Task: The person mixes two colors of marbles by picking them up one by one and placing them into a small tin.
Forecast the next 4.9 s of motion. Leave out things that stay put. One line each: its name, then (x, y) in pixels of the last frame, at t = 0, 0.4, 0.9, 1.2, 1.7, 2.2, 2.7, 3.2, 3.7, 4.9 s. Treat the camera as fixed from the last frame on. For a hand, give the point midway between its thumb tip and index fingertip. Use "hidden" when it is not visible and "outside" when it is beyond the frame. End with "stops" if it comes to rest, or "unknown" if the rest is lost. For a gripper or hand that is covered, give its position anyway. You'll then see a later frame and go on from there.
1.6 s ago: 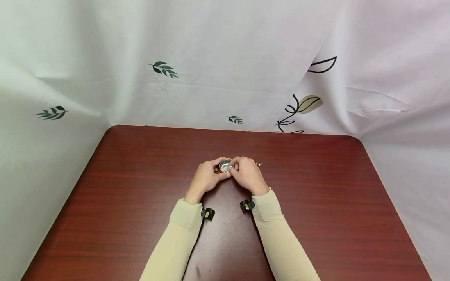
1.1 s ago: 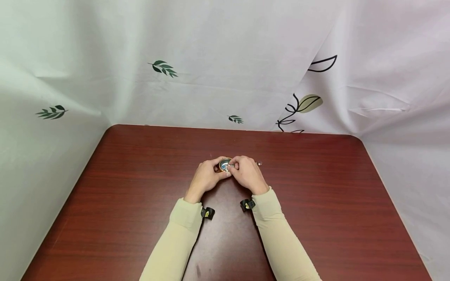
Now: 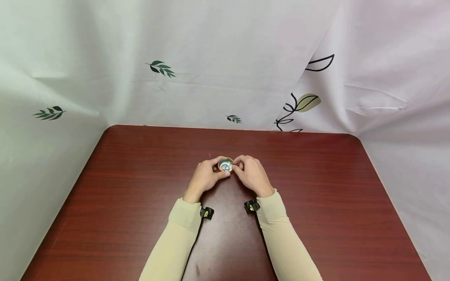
right hand: (230, 166) (234, 165) (242, 166) (245, 167) (249, 167) (254, 165) stops

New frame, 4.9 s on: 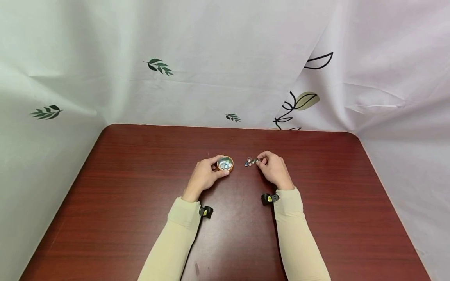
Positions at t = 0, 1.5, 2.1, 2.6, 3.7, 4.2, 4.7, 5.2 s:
small glass marble: (258, 161) (250, 160) (244, 160) (240, 161) (234, 162) (230, 162) (227, 163) (226, 163)
right hand: (255, 161) (246, 161) (240, 161) (236, 163) (231, 164) (227, 164) (223, 165) (222, 165)

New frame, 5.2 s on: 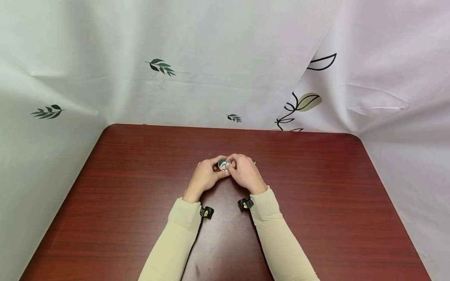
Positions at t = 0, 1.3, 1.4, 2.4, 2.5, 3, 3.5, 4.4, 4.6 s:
right hand: (223, 165) (229, 164) (230, 164) (238, 162) (240, 162) (246, 163) (249, 163) (252, 163) (253, 163)

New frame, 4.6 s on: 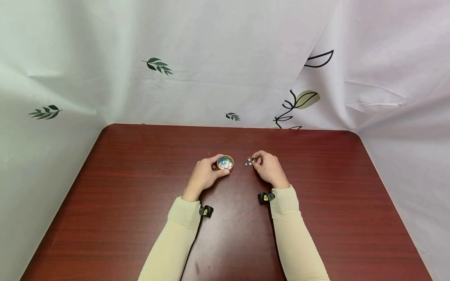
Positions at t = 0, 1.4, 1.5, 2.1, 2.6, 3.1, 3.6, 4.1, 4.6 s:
small glass marble: (254, 160) (254, 160) (254, 160) (254, 159) (253, 158) (250, 158) (248, 159) (244, 157) (239, 158)
right hand: (252, 161) (251, 161) (251, 161) (251, 160) (251, 160) (246, 159) (245, 159) (240, 158) (234, 159)

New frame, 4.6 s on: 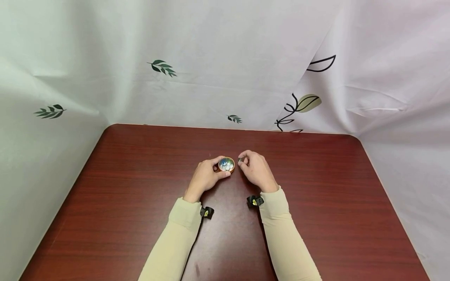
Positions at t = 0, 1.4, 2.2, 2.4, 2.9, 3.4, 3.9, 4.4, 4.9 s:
small glass marble: (240, 160) (229, 162) (226, 163) (226, 163) (228, 165) (228, 165) (228, 165) hidden hidden
right hand: (236, 161) (225, 164) (222, 164) (221, 164) (224, 163) (228, 162) (233, 161) (243, 159) (247, 161)

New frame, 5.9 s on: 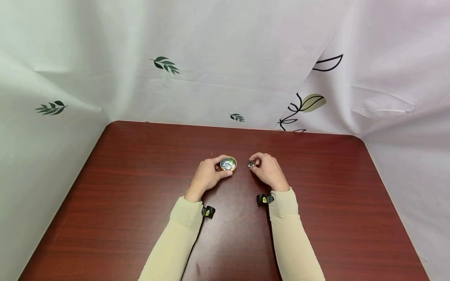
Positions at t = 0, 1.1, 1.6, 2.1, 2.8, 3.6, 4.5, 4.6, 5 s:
small glass marble: (251, 162) (250, 164) (250, 164) (250, 164) (250, 163) (248, 162) (239, 162) stops
right hand: (248, 165) (247, 166) (247, 166) (247, 166) (246, 165) (244, 164) (236, 164) stops

